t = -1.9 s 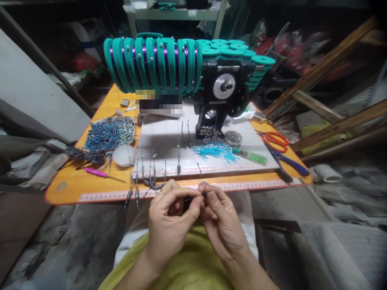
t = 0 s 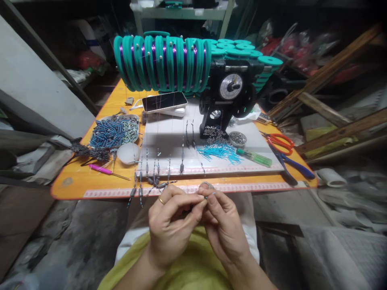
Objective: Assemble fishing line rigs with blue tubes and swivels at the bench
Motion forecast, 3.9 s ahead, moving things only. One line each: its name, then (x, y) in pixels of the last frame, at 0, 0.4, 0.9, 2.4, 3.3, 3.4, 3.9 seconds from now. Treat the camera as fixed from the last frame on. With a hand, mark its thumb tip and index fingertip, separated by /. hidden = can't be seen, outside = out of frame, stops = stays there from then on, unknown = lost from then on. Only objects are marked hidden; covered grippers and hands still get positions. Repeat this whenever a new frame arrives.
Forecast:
fishing line rig with blue tube and swivel: (206, 197) (206, 199) (207, 201) (204, 203) (209, 202) (209, 201) (203, 205)
left hand: (202, 202)/(202, 200) (200, 202)/(202, 200) (200, 205)/(205, 201) (199, 205)/(202, 206) (200, 207)/(203, 206) (199, 206)/(202, 206) (200, 208)/(201, 209)
right hand: (209, 198)/(205, 195) (208, 197)/(204, 194) (208, 199)/(205, 196) (206, 202)/(208, 202) (207, 204)/(207, 197) (207, 204)/(207, 198) (205, 205)/(208, 205)

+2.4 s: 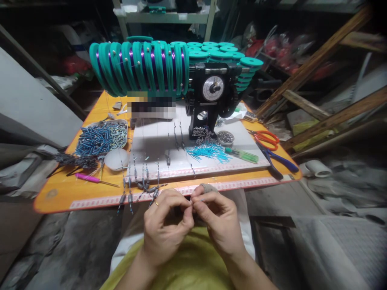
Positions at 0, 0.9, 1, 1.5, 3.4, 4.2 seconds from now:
pink-handled needle tool: (96, 180) (96, 180) (96, 180) (96, 180) (86, 209) (220, 185)
fishing line rig with blue tube and swivel: (192, 205) (197, 203) (197, 202) (191, 207) hidden (178, 191)
left hand: (188, 207)/(190, 207) (189, 208)/(191, 208) (188, 208)/(190, 208) (189, 210)/(189, 211) (175, 193)/(181, 190) (177, 193)/(177, 194)
right hand: (194, 203)/(195, 203) (195, 205)/(194, 198) (195, 206)/(194, 200) (192, 206)/(195, 206) (104, 213)/(83, 219) (193, 190)/(190, 188)

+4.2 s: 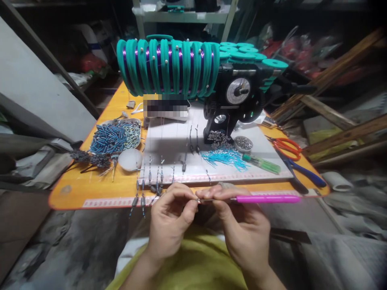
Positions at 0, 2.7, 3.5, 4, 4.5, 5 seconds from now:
pink-handled needle tool: (248, 199) (105, 186) stops
fishing line rig with blue tube and swivel: (198, 201) hidden (206, 204) (212, 204) (216, 204) (218, 204)
left hand: (196, 202)/(197, 203) (187, 213)/(199, 206) (204, 209)/(212, 198) (201, 206)/(208, 208) (208, 207)/(215, 209) (208, 206)/(220, 206)
right hand: (215, 200)/(215, 200) (112, 196)/(108, 192) (213, 207)/(209, 203) (220, 203)/(218, 202) (222, 205)/(220, 204) (220, 209)/(220, 205)

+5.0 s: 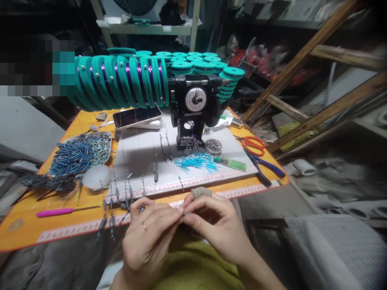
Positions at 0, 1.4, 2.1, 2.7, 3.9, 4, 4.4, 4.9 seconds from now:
fishing line rig with blue tube and swivel: (183, 213) (182, 223) (182, 223) (185, 229) (176, 212) (174, 210) (166, 211) (157, 212)
left hand: (176, 217)/(184, 215) (172, 226)/(175, 227) (172, 226)/(176, 225) (179, 231)/(184, 231) (167, 217)/(175, 213) (165, 216)/(173, 211) (157, 219)/(165, 212) (149, 217)/(157, 215)
right hand: (184, 218)/(185, 214) (197, 225)/(192, 226) (194, 226)/(189, 226) (191, 233)/(186, 231) (214, 206)/(216, 212) (214, 206)/(214, 205) (190, 227)/(182, 207) (173, 232)/(165, 207)

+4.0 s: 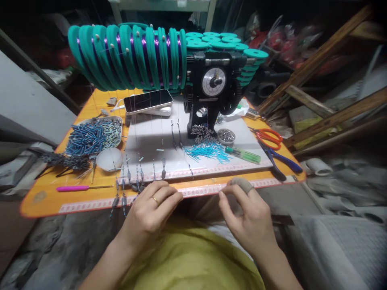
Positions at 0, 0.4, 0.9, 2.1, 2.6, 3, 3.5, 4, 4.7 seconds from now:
fishing line rig with blue tube and swivel: (184, 196) (176, 196) (167, 195) (174, 195) (174, 195) (169, 195) (168, 195) (168, 194) (177, 206)
left hand: (174, 200)/(183, 196) (167, 201)/(175, 196) (161, 199)/(168, 198) (165, 200)/(175, 197) (165, 200)/(174, 196) (161, 199)/(171, 197) (162, 198)/(170, 197) (161, 199)/(170, 198) (166, 206)/(173, 204)
right hand: (224, 195)/(224, 194) (199, 213)/(193, 193) (182, 215)/(175, 192) (208, 215)/(207, 189) (210, 216)/(209, 190) (208, 217)/(208, 190) (207, 217)/(208, 190) (208, 217)/(209, 190) (186, 213)/(179, 203)

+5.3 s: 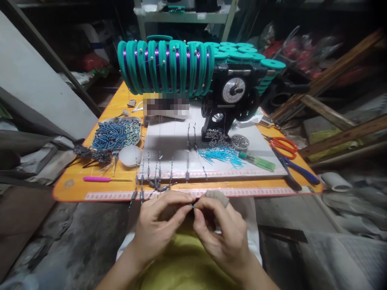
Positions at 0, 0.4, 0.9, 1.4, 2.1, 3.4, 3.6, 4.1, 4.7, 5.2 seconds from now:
fishing line rig with blue tube and swivel: (193, 205) (192, 207) (187, 203) (181, 202) (187, 203) (198, 202) (195, 206) (192, 207) (192, 201) (183, 191)
left hand: (188, 209)/(193, 203) (190, 206)/(186, 196) (182, 211)/(179, 199) (177, 211)/(176, 199) (187, 208)/(189, 207) (197, 205)/(195, 210) (198, 206)/(197, 212) (191, 205)/(190, 209) (191, 206)/(190, 212) (179, 201)/(185, 198)
right hand: (199, 210)/(195, 211) (199, 212)/(194, 213) (197, 206)/(188, 199) (190, 205)/(179, 197) (198, 208)/(187, 200) (229, 238)/(216, 227) (210, 241)/(196, 229) (240, 226)/(233, 214) (209, 203)/(194, 194) (193, 190)/(182, 193)

